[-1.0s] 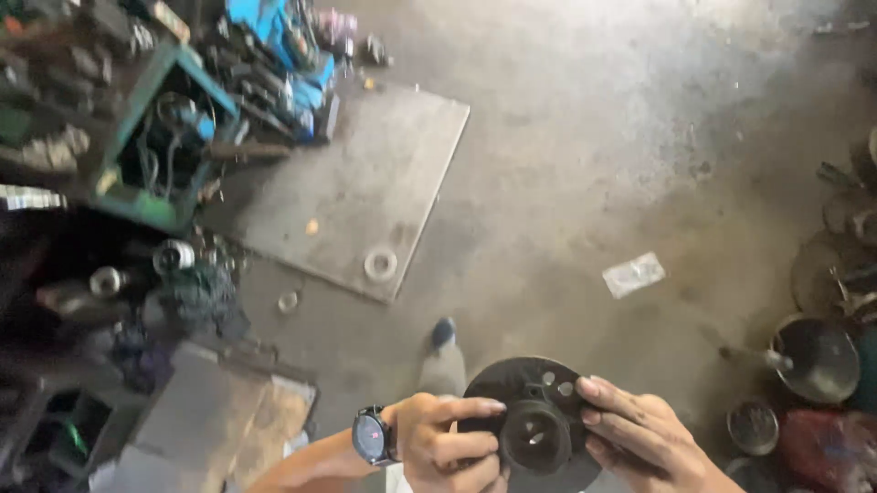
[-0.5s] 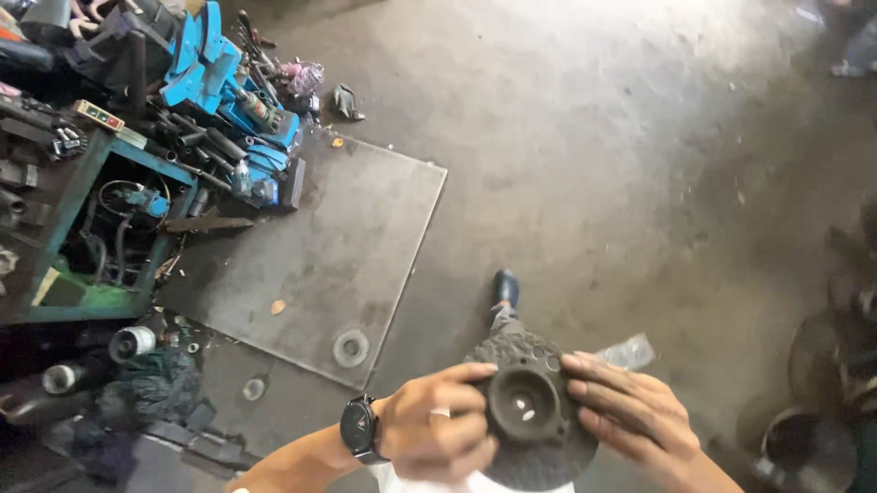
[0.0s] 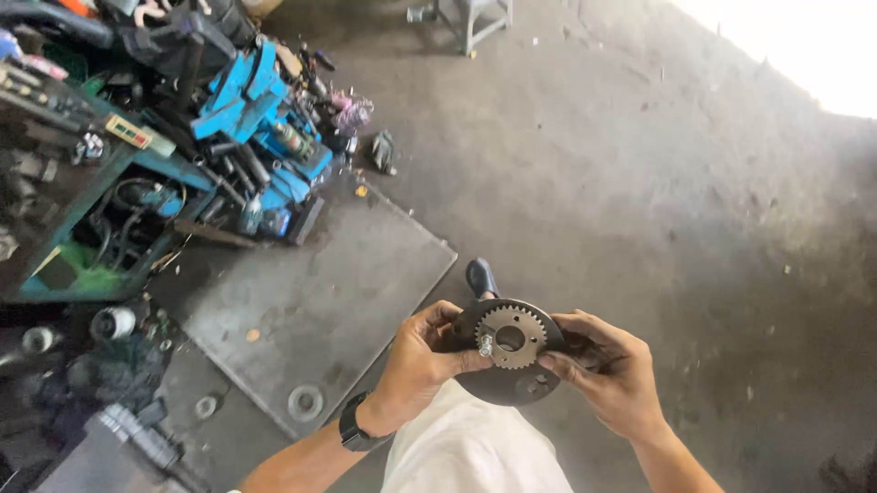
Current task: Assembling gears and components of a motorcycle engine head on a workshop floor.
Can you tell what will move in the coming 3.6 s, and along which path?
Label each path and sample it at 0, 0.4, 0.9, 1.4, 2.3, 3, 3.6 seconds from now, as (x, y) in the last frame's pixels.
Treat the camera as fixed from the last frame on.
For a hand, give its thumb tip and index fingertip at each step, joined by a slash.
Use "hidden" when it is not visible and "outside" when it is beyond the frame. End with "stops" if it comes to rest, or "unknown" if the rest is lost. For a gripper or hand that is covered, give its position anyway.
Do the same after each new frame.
round dark metal plate with sprocket gear: (510, 351) (515, 474) outside outside outside (310, 483) outside
left hand: (490, 362)/(478, 331) outside/(478, 474) outside outside outside outside outside
right hand: (545, 363)/(545, 325) (537, 446)/(524, 423) (570, 476)/(566, 474) (529, 484)/(502, 484) (349, 484)/(335, 487) (304, 462)/(293, 452) outside/(232, 486)

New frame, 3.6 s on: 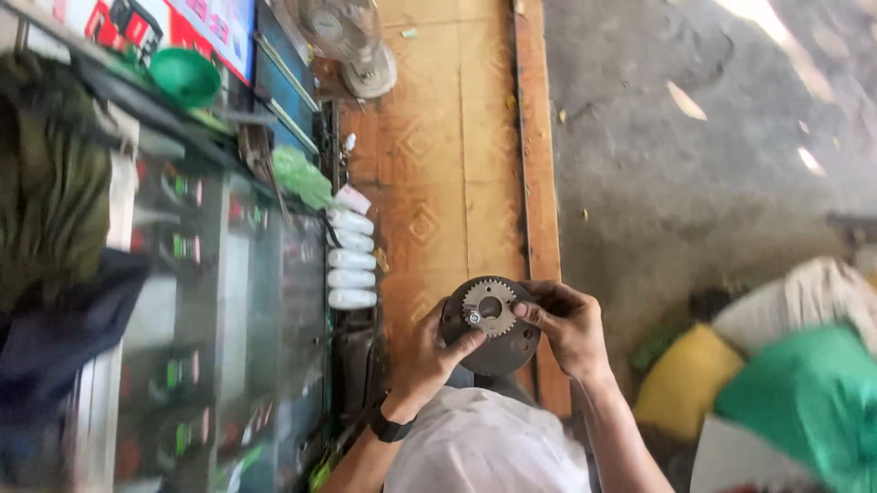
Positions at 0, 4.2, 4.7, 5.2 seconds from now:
round dark metal plate with sprocket gear: (491, 323) (485, 291) hidden hidden
grey and black flashlight: hidden (618, 184) (585, 190) (505, 225)
left hand: (483, 333)/(478, 307) (482, 290)/(473, 287) unknown
right hand: (518, 309)/(520, 289) (635, 202)/(646, 183) (602, 220)/(630, 189) (533, 251)/(545, 210)

